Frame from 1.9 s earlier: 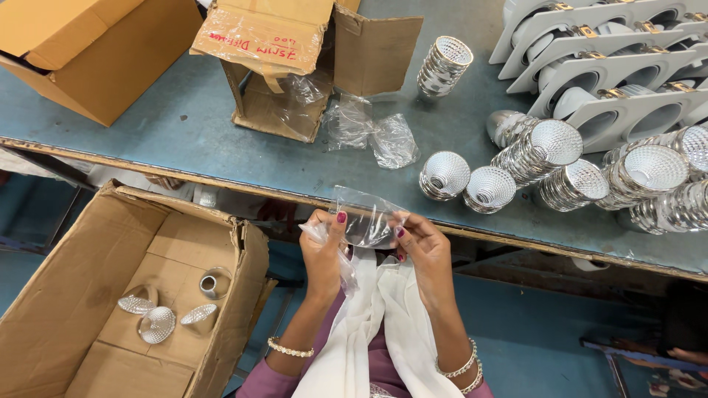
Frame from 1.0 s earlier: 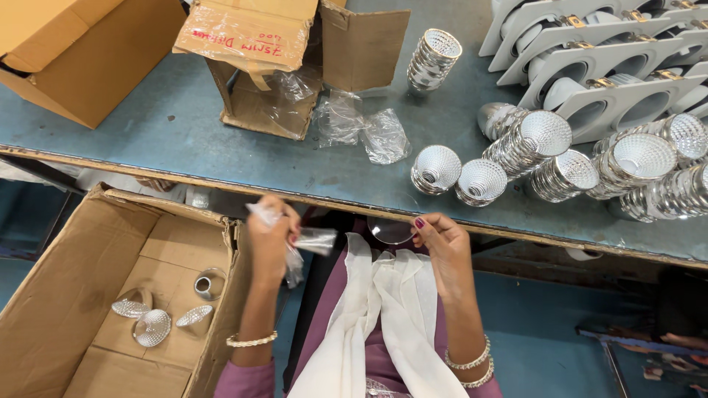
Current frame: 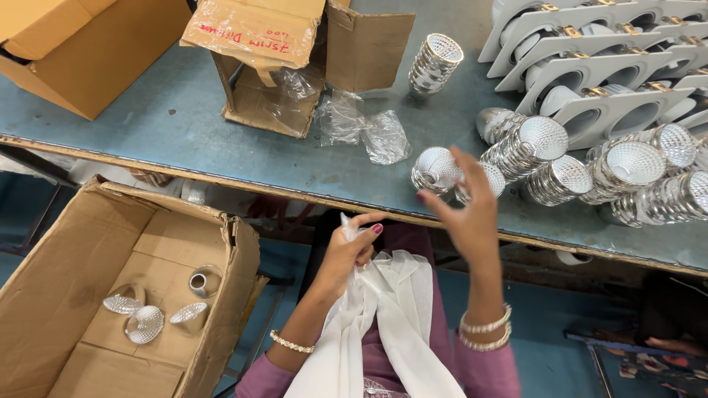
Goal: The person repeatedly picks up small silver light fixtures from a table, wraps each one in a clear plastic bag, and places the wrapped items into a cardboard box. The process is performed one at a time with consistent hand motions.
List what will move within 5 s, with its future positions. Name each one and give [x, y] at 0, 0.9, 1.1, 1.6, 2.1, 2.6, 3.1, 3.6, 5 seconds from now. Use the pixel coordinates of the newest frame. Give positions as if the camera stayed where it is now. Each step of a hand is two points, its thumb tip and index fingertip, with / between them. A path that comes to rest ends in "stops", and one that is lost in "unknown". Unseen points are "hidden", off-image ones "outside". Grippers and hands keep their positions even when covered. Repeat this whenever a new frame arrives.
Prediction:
bunch of crumpled clear plastic bags: [352, 249] [343, 245] [348, 248] [345, 250] [344, 252] [338, 253] [344, 266] [344, 270] [303, 271]
silver reflector cup: [437, 168] [431, 172] [383, 218] [378, 235] [381, 235] [369, 226] [365, 233] [366, 239] [320, 267]
left hand: [377, 230]/[383, 220] [366, 221]/[372, 209] [375, 225]/[379, 196] [381, 260]/[382, 209] [383, 259]/[386, 208] [359, 222]/[371, 200] [352, 220]/[365, 209] [355, 223]/[370, 223] [316, 267]/[315, 261]
right hand: [419, 204]/[444, 161] [419, 197]/[429, 146] [391, 243]/[392, 182] [384, 269]/[392, 201] [386, 272]/[394, 204] [369, 261]/[373, 215] [364, 253]/[366, 226] [358, 260]/[361, 222] [318, 273]/[319, 263]

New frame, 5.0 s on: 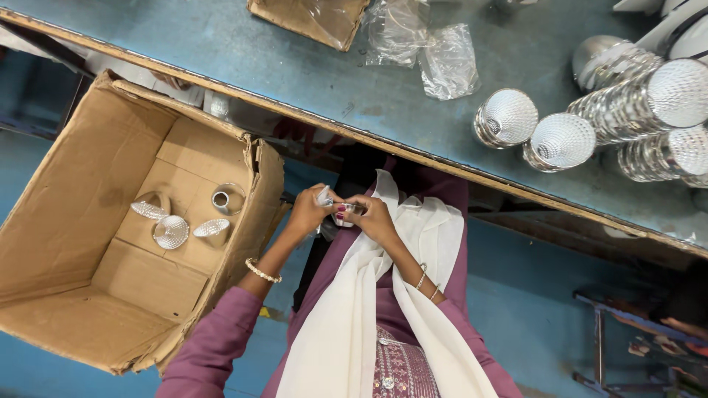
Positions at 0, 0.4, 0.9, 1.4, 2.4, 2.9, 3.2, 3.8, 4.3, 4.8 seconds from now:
bunch of crumpled clear plastic bags: [325, 210] [313, 206] [320, 226] [142, 188] [284, 196] [338, 202] [340, 203] [332, 203] [334, 202] [308, 194]
silver reflector cup: [344, 211] [343, 200] [351, 199] [148, 179] [189, 221] stops
clear plastic bag: [448, 62] [448, 62] [448, 62] [448, 62] [376, 147] [403, 173] [410, 177] [409, 179] [407, 185] [445, 171]
clear round lens: hidden hidden hidden hidden [376, 149] [403, 173] [407, 179] [409, 179] [401, 185] [365, 154]
left hand: [339, 209]/[339, 202] [334, 189]/[336, 187] [336, 213]/[346, 180] [182, 187]/[147, 183] [307, 159]/[317, 148] [376, 175]/[376, 177] [379, 178]/[371, 184] [366, 170]/[371, 169] [373, 181]/[378, 176] [338, 159]/[342, 155]
right hand: [340, 215]/[343, 204] [338, 222]/[346, 191] [342, 231]/[353, 187] [409, 122]/[417, 101] [407, 131]/[399, 111] [436, 194]/[448, 178] [437, 190]/[445, 188] [439, 191]/[448, 187] [436, 195]/[445, 192] [465, 180]/[485, 157]

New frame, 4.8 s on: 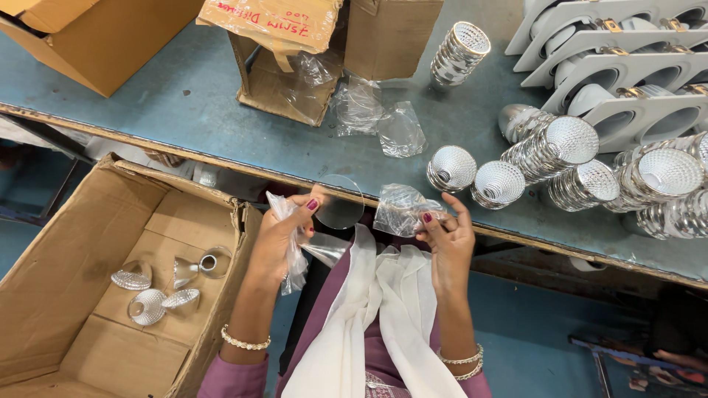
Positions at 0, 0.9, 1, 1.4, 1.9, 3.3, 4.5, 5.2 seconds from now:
bunch of crumpled clear plastic bags: [290, 239] [350, 238] [353, 234] [331, 245] [331, 249] [325, 278] stops
silver reflector cup: [452, 168] [452, 168] [452, 168] [445, 167] [448, 171] [368, 254] stops
left hand: [315, 206]/[318, 203] [379, 230]/[372, 224] [376, 232]/[364, 220] [333, 227]/[321, 228] [341, 218]/[352, 208] [352, 246]/[355, 231] [350, 240]/[355, 231] [350, 240]/[353, 229]
right hand: [424, 217]/[438, 197] [377, 238]/[402, 184] [402, 217]/[430, 167] [435, 186]/[453, 138] [426, 199]/[446, 145] [367, 293]/[379, 223] [370, 296]/[381, 223] [367, 295]/[374, 222]

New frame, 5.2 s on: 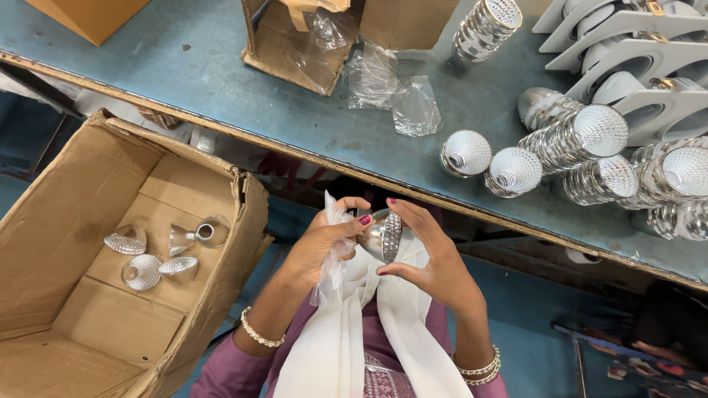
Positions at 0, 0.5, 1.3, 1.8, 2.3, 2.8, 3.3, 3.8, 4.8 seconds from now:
bunch of crumpled clear plastic bags: [334, 252] [344, 265] [337, 260] [327, 274] [186, 233] [150, 273] [227, 249] [347, 229] [298, 222]
silver reflector cup: [381, 235] [383, 239] [369, 221] [367, 231] [196, 188] [171, 261] [199, 268] stops
clear plastic bag: [415, 107] [415, 107] [415, 107] [415, 107] [415, 107] [412, 104] [413, 104] [397, 198] [332, 213]
clear round lens: hidden hidden hidden hidden hidden hidden [411, 105] [390, 202] [423, 209]
left hand: [361, 220]/[364, 209] [381, 252]/[384, 200] [362, 214]/[376, 214] [348, 197]/[364, 251] [200, 194]/[206, 205] [177, 255]/[145, 248] [251, 218]/[243, 203] [374, 216]/[379, 214] [313, 213]/[310, 212]
right hand: [377, 278]/[390, 203] [383, 269]/[386, 209] [357, 246]/[370, 213] [369, 253]/[365, 219] [378, 187]/[380, 170] [388, 106]/[415, 91] [412, 121]/[432, 93] [411, 210]/[427, 186] [450, 211]/[444, 212]

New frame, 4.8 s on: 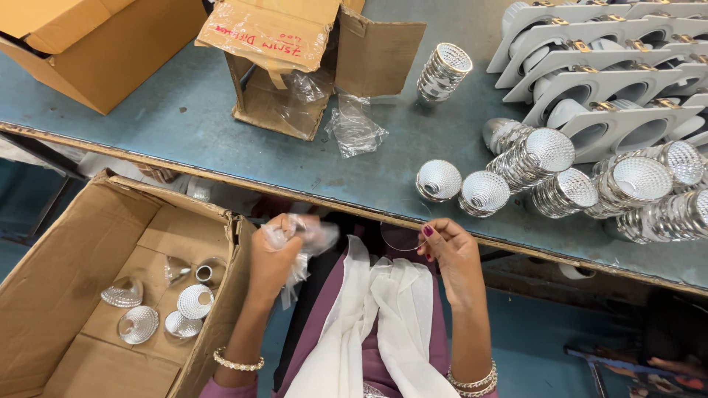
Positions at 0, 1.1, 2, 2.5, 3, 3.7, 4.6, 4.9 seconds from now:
bunch of crumpled clear plastic bags: [288, 250] [327, 269] [325, 265] [337, 271] [341, 270] [329, 275] [338, 270] [335, 278]
clear round lens: [403, 230] [374, 241] [369, 235] hidden hidden hidden hidden hidden
silver reflector cup: [439, 179] [439, 179] [439, 179] [439, 179] [439, 179] [438, 177] [376, 237] [379, 252]
left hand: [301, 241]/[297, 240] [353, 245]/[350, 255] [347, 233]/[348, 246] [362, 243]/[358, 254] [374, 250]/[357, 258] [358, 248]/[331, 255] [365, 240]/[375, 214] [365, 246]/[379, 227]
right hand: [427, 229]/[423, 231] [443, 213]/[435, 218] [377, 324]/[369, 303] [415, 263]/[385, 211] [415, 223]/[431, 166] [435, 201]/[433, 156] [379, 274]/[391, 207] [381, 295]/[387, 222]

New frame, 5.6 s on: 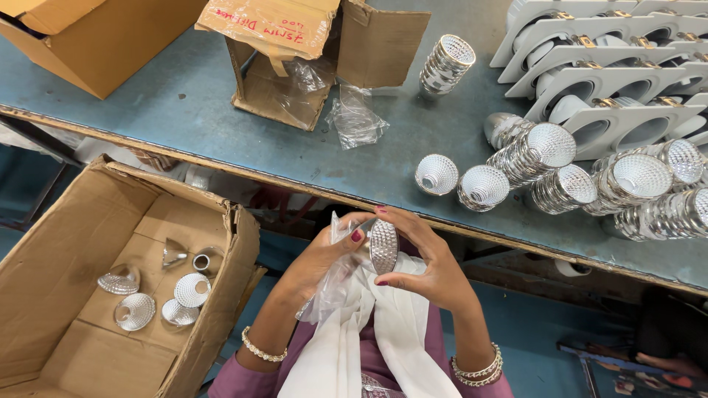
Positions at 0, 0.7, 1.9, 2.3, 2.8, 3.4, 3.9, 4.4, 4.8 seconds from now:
bunch of crumpled clear plastic bags: [333, 271] [335, 278] [241, 257] [156, 288] [202, 243] [334, 243] [338, 261] [336, 261] [332, 255]
silver reflector cup: [377, 245] [361, 227] [255, 207] [171, 277] [173, 279] stops
clear plastic bag: [358, 123] [358, 123] [358, 123] [354, 113] [348, 116] [361, 182] [377, 232] [378, 243] [380, 234]
left hand: [360, 231]/[379, 216] [343, 211]/[359, 232] [240, 209]/[252, 216] [181, 258]/[156, 281] [217, 203]/[212, 207] [342, 211]/[346, 199] [359, 243]/[354, 246] [365, 244]/[353, 251] [352, 224]/[339, 245]
right hand: [375, 288]/[380, 215] [353, 247]/[360, 215] [367, 189]/[363, 183] [339, 137]/[357, 117] [337, 135]/[363, 120] [376, 199]/[359, 187] [401, 237]/[399, 229] [400, 248]/[390, 247] [410, 243]/[403, 244]

